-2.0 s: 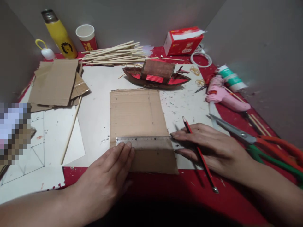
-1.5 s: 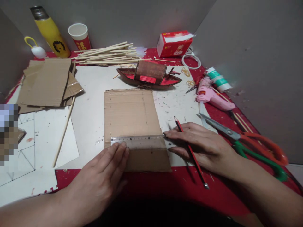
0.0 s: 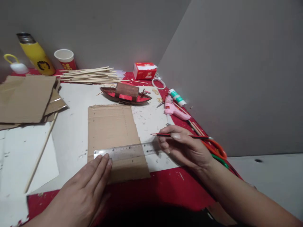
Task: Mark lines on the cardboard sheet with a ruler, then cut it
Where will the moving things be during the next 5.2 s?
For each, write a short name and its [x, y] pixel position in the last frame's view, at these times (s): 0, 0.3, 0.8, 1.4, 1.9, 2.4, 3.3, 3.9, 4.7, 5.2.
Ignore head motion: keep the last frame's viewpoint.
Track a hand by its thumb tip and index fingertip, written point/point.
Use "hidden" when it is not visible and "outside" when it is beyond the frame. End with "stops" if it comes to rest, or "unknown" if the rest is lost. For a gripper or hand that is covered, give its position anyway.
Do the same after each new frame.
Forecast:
clear plastic ruler: [127, 151] [130, 153] [129, 158] [130, 157] [131, 157] [133, 160] [122, 158] [127, 160] stops
red and black pencil: [182, 136] [177, 129] [106, 120] [107, 124] [107, 124] [112, 131] [148, 162] [134, 186] [129, 182] [130, 179]
left hand: [107, 186]/[116, 163] [115, 189]/[113, 163] [116, 193]/[116, 166] [116, 197]/[117, 169] [124, 223]/[119, 169] [126, 222]/[119, 170] [98, 166]/[108, 165] [97, 159]/[108, 158] stops
right hand: [172, 135]/[165, 133] [156, 135]/[155, 140] [87, 140]/[99, 143] [89, 140]/[99, 141] [91, 139]/[100, 141] [96, 155]/[99, 157] [134, 165]/[134, 162] [101, 178]/[103, 182] [99, 175]/[101, 183] [101, 175]/[103, 182]

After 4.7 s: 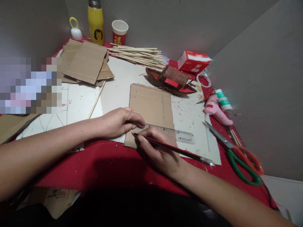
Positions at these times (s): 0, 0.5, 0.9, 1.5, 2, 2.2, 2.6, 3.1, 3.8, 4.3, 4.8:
clear plastic ruler: [165, 132] [165, 131] [171, 129] [259, 152] stops
red and black pencil: [171, 148] [171, 146] [198, 160] [165, 159] [178, 165] [162, 181] [195, 148] [185, 145] [163, 131] [146, 142] [153, 124]
scissors with orange and green handles: [231, 147] [231, 147] [231, 147] [231, 147] [231, 147] [231, 147] [231, 147] [231, 147] [233, 141] [253, 144] [243, 149]
left hand: [134, 125]/[144, 128] [134, 125]/[144, 127] [135, 123]/[146, 124] [162, 117]/[160, 117] [197, 116]/[176, 127] [196, 143]/[183, 155] [207, 154]/[182, 158] [185, 151]/[176, 156] [177, 139]/[159, 132] [168, 129]/[159, 129] [167, 127]/[165, 126]
right hand: [139, 136]/[140, 143] [140, 137]/[141, 143] [157, 143]/[158, 138] [144, 146]/[149, 112] [172, 145]/[210, 119] [201, 147]/[192, 135] [225, 151]/[192, 145] [217, 150]/[179, 147] [245, 161]/[237, 143] [254, 156]/[252, 140] [216, 159]/[225, 134]

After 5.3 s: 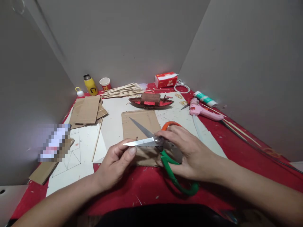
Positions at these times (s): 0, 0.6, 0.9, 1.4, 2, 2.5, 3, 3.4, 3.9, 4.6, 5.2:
red and black pencil: [136, 139] [134, 137] [133, 136] [132, 134] [133, 131] hidden hidden hidden [131, 133] hidden hidden
scissors with orange and green handles: [160, 144] [153, 147] [151, 145] [151, 142] [150, 140] [150, 139] [151, 137] [148, 142] [149, 142] [149, 141] [151, 138]
left hand: [136, 148]/[140, 155] [134, 146]/[144, 155] [132, 141]/[131, 161] [135, 137]/[127, 157] [133, 136]/[136, 148] [133, 134]/[130, 150] [135, 134]/[136, 147] [134, 137]/[135, 147] [130, 137]/[132, 150] [133, 133]/[128, 150] [135, 135]/[135, 141]
right hand: [161, 157]/[155, 138] [155, 158]/[146, 138] [154, 155]/[147, 136] [152, 152]/[148, 133] [153, 150]/[148, 132] [154, 149]/[149, 132] [154, 148]/[149, 131] [152, 151]/[146, 134] [152, 152]/[147, 135] [153, 150]/[147, 134] [153, 149]/[148, 132]

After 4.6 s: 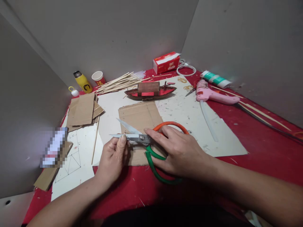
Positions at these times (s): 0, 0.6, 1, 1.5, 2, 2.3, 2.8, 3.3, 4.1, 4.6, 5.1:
scissors with orange and green handles: [147, 140] [149, 136] [148, 140] [148, 140] [147, 140] [147, 139] [147, 139] [147, 139] [155, 127] [149, 140] [149, 142]
left hand: [127, 134]/[125, 153] [129, 137]/[131, 143] [126, 138]/[131, 140] [127, 136]/[129, 150] [129, 136]/[128, 151] [129, 135]/[124, 154] [129, 135]/[123, 153] [127, 134]/[121, 151] [128, 135]/[131, 135] [127, 139]/[130, 144] [126, 139]/[133, 141]
right hand: [153, 149]/[145, 131] [153, 147]/[146, 129] [152, 150]/[145, 132] [152, 150]/[146, 131] [153, 149]/[147, 131] [154, 149]/[147, 131] [153, 147]/[146, 129] [153, 146]/[146, 129] [158, 139]/[153, 120] [153, 152]/[145, 132] [153, 153]/[145, 133]

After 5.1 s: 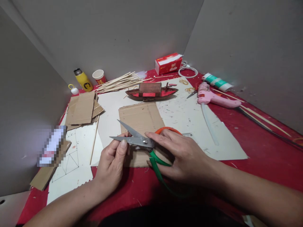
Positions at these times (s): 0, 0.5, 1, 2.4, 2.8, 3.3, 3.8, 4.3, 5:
red and black pencil: [126, 134] [127, 133] [127, 133] hidden hidden [120, 164] [123, 148] [126, 133] [117, 177]
scissors with orange and green handles: [149, 144] [149, 143] [149, 142] [148, 141] [148, 139] [152, 137] [149, 142] stops
left hand: [126, 141]/[133, 143] [128, 139]/[131, 153] [131, 137]/[127, 156] [129, 135]/[126, 150] [129, 133]/[128, 146] [129, 135]/[131, 142] [128, 138]/[130, 152] [129, 137]/[124, 154] [131, 136]/[130, 149]

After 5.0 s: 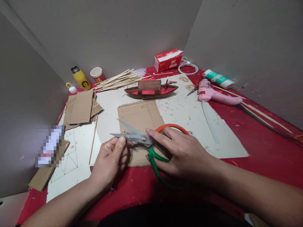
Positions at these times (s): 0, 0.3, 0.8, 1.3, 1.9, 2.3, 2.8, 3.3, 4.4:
red and black pencil: [115, 178] [116, 176] hidden hidden [114, 184] [116, 175] [118, 169] [117, 175] [125, 133]
left hand: [129, 136]/[129, 148] [129, 135]/[132, 146] [131, 139]/[129, 150] [125, 138]/[128, 152] [129, 136]/[129, 151] [127, 136]/[130, 150] [126, 138]/[125, 155] [129, 140]/[131, 135] [125, 140]/[129, 149]

